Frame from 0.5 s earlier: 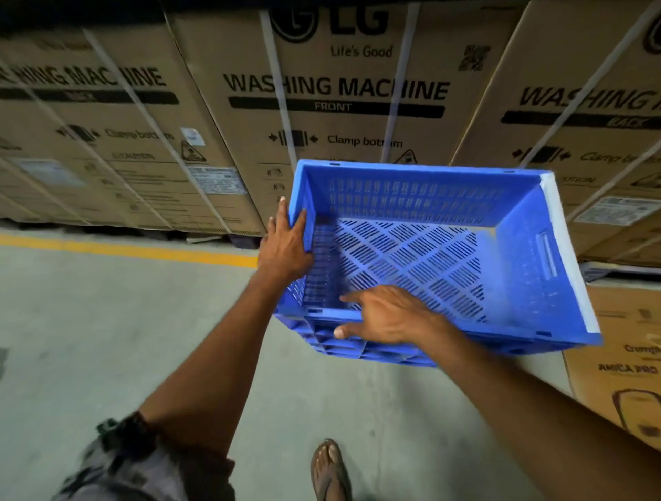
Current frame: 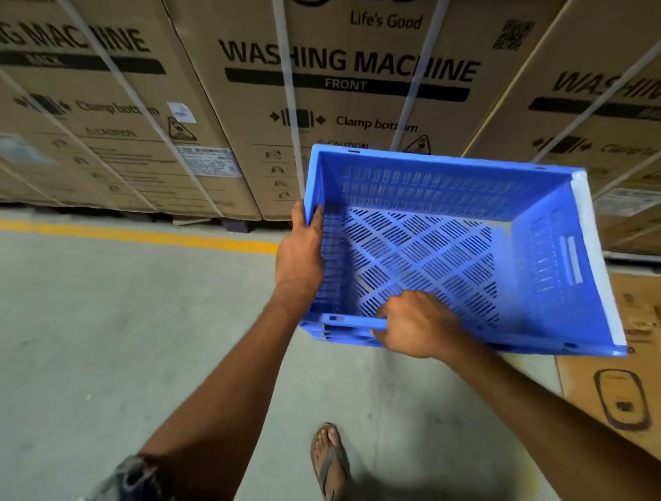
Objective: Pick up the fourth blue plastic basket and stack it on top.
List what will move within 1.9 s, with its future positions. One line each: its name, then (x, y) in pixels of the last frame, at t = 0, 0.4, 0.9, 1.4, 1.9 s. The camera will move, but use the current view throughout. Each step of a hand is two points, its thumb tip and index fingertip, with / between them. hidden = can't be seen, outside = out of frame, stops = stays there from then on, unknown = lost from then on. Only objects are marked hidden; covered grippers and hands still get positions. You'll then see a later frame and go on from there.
blue plastic basket with a white edge: (454, 253) (454, 252) (444, 247) (456, 260) (494, 304)
left hand: (308, 250)/(316, 205) (311, 254)/(316, 206) (307, 250)/(315, 208) (340, 274)/(330, 270) (360, 351)/(339, 306)
right hand: (373, 324)/(388, 317) (339, 267)/(347, 242) (361, 304)/(358, 245) (384, 295)/(396, 301) (438, 343)/(432, 346)

